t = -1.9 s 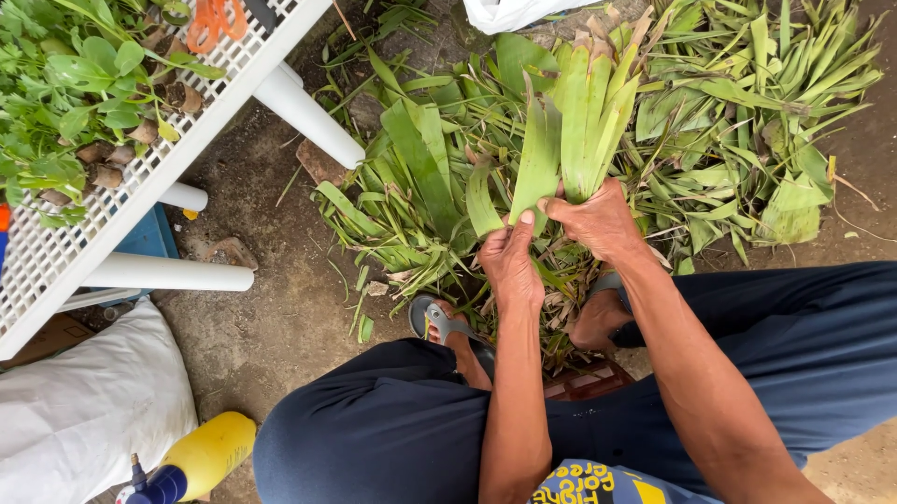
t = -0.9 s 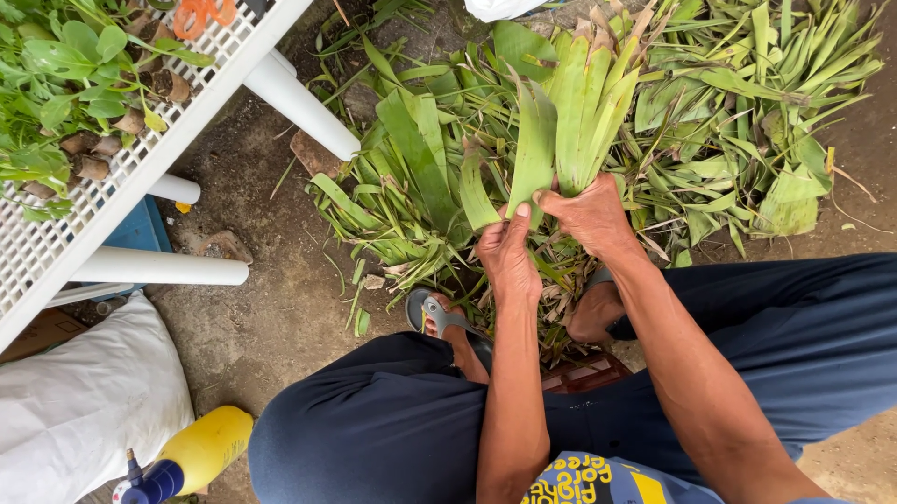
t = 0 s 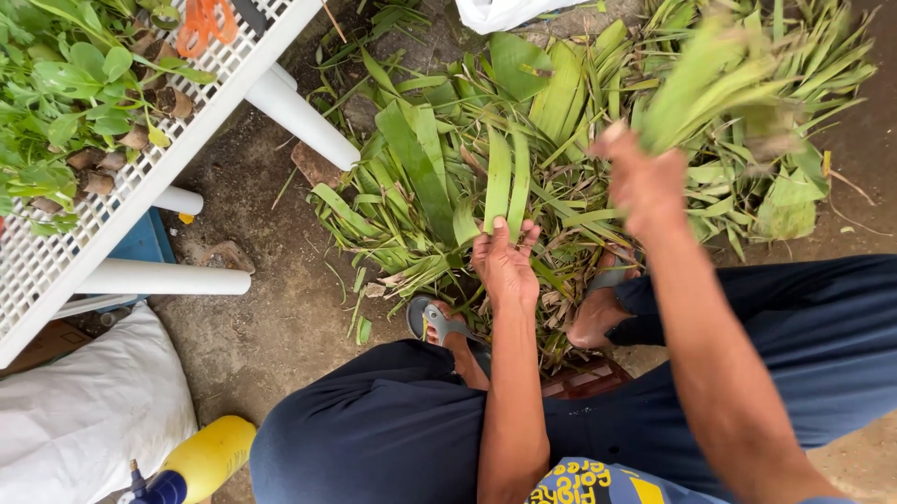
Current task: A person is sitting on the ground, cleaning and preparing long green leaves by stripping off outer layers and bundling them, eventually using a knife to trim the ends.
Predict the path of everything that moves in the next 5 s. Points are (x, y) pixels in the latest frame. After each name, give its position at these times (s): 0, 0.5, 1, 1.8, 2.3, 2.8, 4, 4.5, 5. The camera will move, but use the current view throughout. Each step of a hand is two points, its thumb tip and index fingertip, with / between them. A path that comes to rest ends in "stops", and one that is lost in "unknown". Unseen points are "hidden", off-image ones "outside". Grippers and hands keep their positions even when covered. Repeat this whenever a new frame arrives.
bundle of long green leaf strips: (690, 92) (597, 147) (710, 98) outside outside outside (594, 135) (592, 138) (587, 136)
wide green leaf piece: (507, 182) (510, 181) (495, 185) (510, 168) (494, 172) (498, 180) (525, 176) stops
left hand: (498, 220)/(496, 223) (501, 217)/(503, 226) (500, 220)/(499, 228) (511, 225)/(513, 224) (498, 210)/(499, 237) (502, 219)/(501, 243) (507, 221)/(518, 244) (516, 219)/(527, 242) (509, 221)/(517, 230)
right hand: (609, 130)/(617, 135) (530, 202)/(540, 203) (640, 120)/(628, 126) outside/(856, 337) unknown

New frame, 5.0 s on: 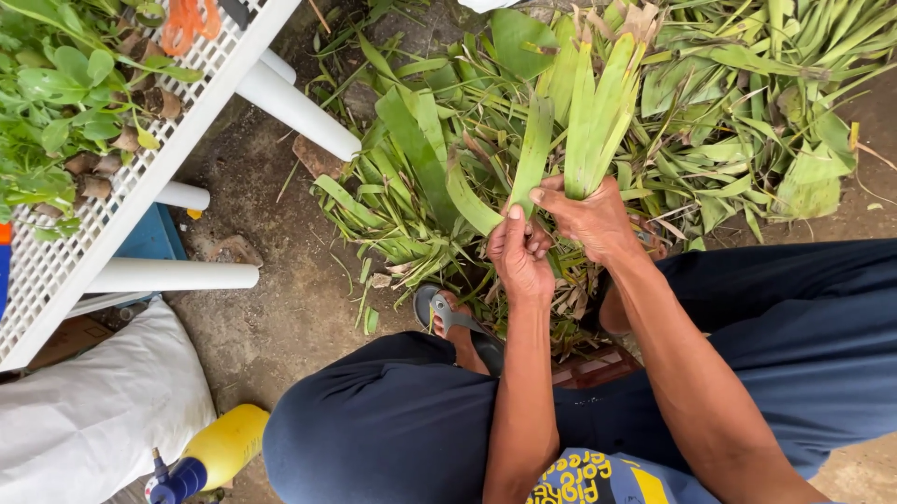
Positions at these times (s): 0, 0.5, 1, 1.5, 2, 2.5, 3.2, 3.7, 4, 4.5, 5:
bundle of long green leaf strips: (596, 123) (608, 118) (603, 122) (601, 121) (596, 126) (676, 58) (565, 116) (697, 49) (626, 128) (582, 128) (557, 134)
wide green leaf piece: (530, 165) (530, 165) (533, 170) (533, 169) (531, 170) (543, 185) (493, 202) (501, 204) (517, 195) (505, 193) (514, 185)
left hand: (515, 211)/(523, 220) (514, 210)/(519, 202) (520, 213)/(524, 213) (521, 212)/(523, 215) (524, 213)/(519, 208) (528, 216)/(529, 219) (491, 212)/(513, 226) (518, 222)/(539, 222) (539, 228)/(547, 218) (532, 227)/(534, 217) (500, 215)/(510, 218)
right hand: (539, 198)/(544, 188) (546, 196)/(546, 184) (541, 196)/(544, 186) (540, 196)/(544, 187) (539, 197)/(540, 195) (636, 88)/(644, 91) (517, 179)/(530, 192) (610, 88)/(633, 94) (587, 156)/(581, 160) (544, 183)/(540, 197) (529, 208)/(529, 199)

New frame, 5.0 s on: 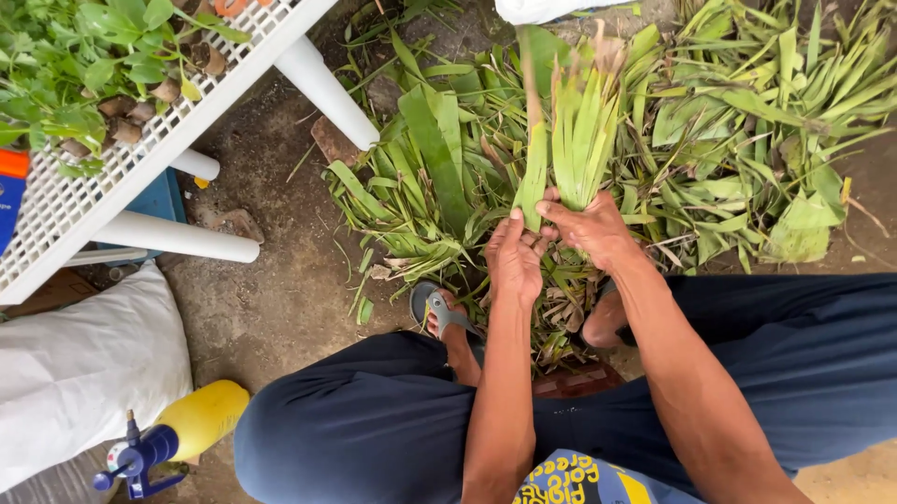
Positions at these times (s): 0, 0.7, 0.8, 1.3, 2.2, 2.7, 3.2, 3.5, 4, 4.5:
bundle of long green leaf strips: (582, 140) (597, 140) (609, 143) (596, 143) (614, 146) stops
wide green leaf piece: (531, 185) (537, 190) (537, 186) (536, 185) (536, 179) (538, 180) (543, 181) (545, 182) (545, 182) (497, 176)
left hand: (513, 213)/(522, 217) (525, 213)/(523, 217) (524, 213)/(520, 218) (523, 213)/(519, 216) (531, 215)/(523, 216) (533, 217)/(525, 217) (539, 214)/(528, 215) (540, 215)/(530, 213) (540, 213)/(528, 217) (510, 212)/(527, 204)
right hand: (543, 209)/(545, 200) (553, 197)/(559, 200) (556, 191)/(561, 196) (546, 205)/(547, 200) (554, 194)/(555, 191) (550, 195)/(555, 194) (546, 195)/(554, 192) (549, 193)/(558, 194) (549, 195)/(559, 198) (548, 192)/(565, 199)

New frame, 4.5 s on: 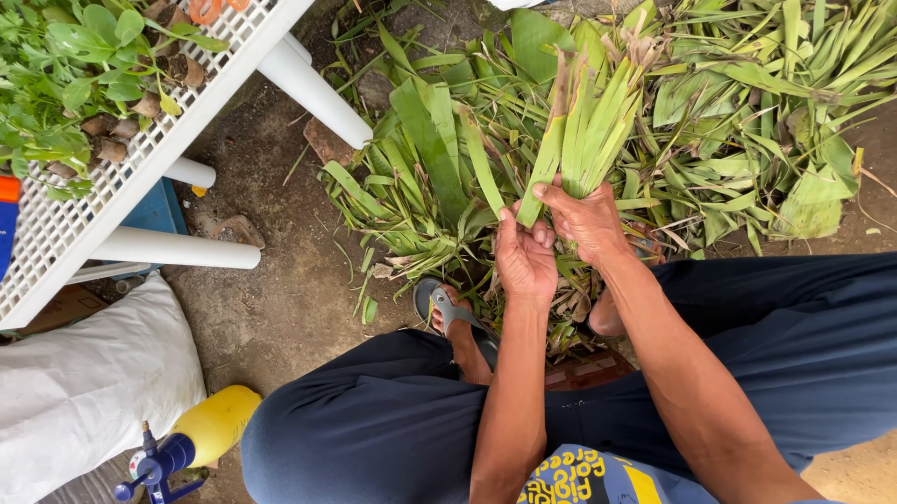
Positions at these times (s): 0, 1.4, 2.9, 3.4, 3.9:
bundle of long green leaf strips: (594, 136) (594, 133) (892, 217) (606, 137) (602, 135)
wide green leaf piece: (485, 175) (509, 187) (482, 221) (543, 178) (527, 199)
left hand: (501, 211)/(517, 201) (547, 211)/(544, 204) (507, 224)/(513, 233) (550, 215)/(548, 216) (562, 213)/(563, 222)
right hand: (537, 188)/(554, 195) (565, 202)/(574, 207) outside (576, 171)/(560, 190) (564, 168)/(557, 187)

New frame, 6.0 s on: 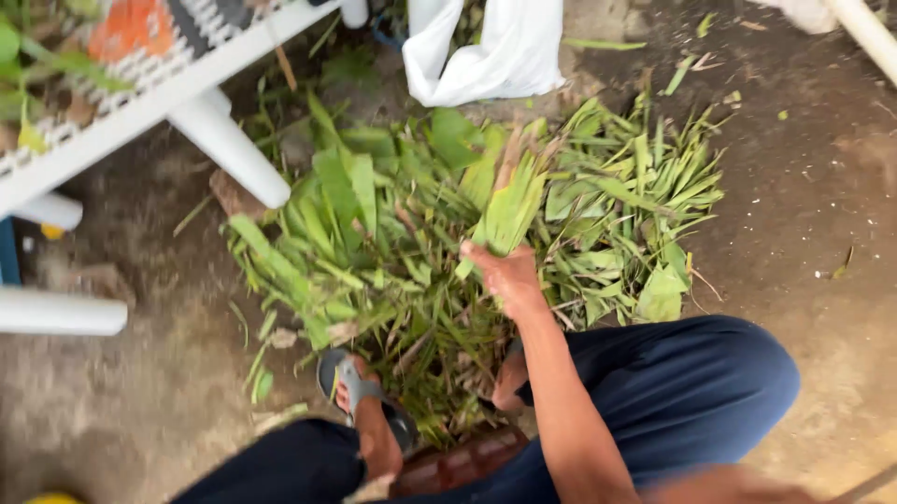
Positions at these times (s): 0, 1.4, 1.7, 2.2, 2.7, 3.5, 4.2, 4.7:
bundle of long green leaf strips: (510, 207) (533, 223) (526, 225) (490, 243) (502, 237) (530, 256) (519, 238) (572, 216)
curled green leaf piece: hidden (422, 258) (429, 268) (417, 274) (430, 263) (426, 258) (411, 262) (417, 277)
right hand: (467, 238)/(486, 251) (481, 278)/(484, 275) (481, 282)/(486, 281) (465, 289)/(465, 295) (466, 299)/(470, 290) (480, 273)/(483, 262) (470, 272)/(475, 277) (519, 221)/(523, 223)

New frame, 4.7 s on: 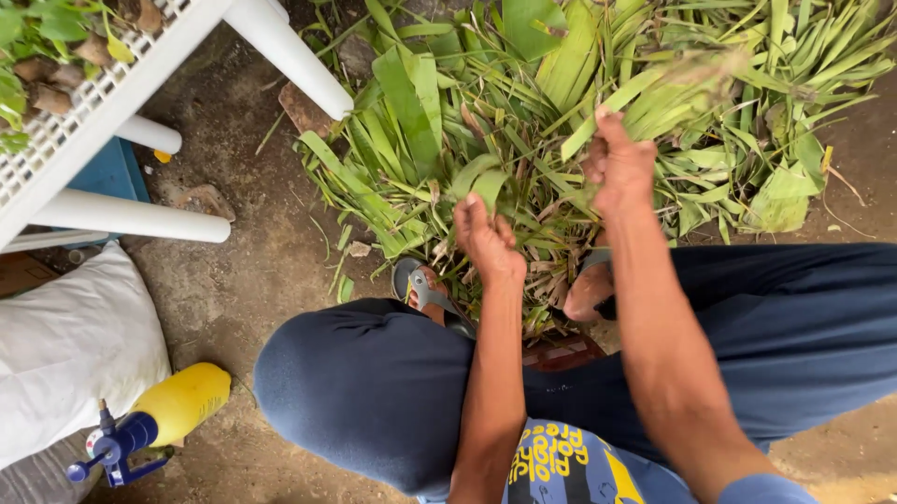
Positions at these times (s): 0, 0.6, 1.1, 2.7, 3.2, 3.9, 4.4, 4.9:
bundle of long green leaf strips: (666, 105) (582, 130) (613, 140) (452, 62) (529, 114) (574, 52) (635, 107) (568, 187)
curled green leaf piece: (479, 182) (512, 181) (423, 110) hidden hidden hidden hidden hidden
left hand: (467, 193)/(479, 198) (527, 194)/(522, 196) (411, 114)/(410, 110) outside/(486, 28) (546, 73)/(577, 136) (565, 107)/(569, 128) (589, 194)/(564, 223) (553, 189)/(515, 200)
right hand: (597, 115)/(602, 118) (545, 166)/(547, 162) (590, 145)/(585, 148) unknown

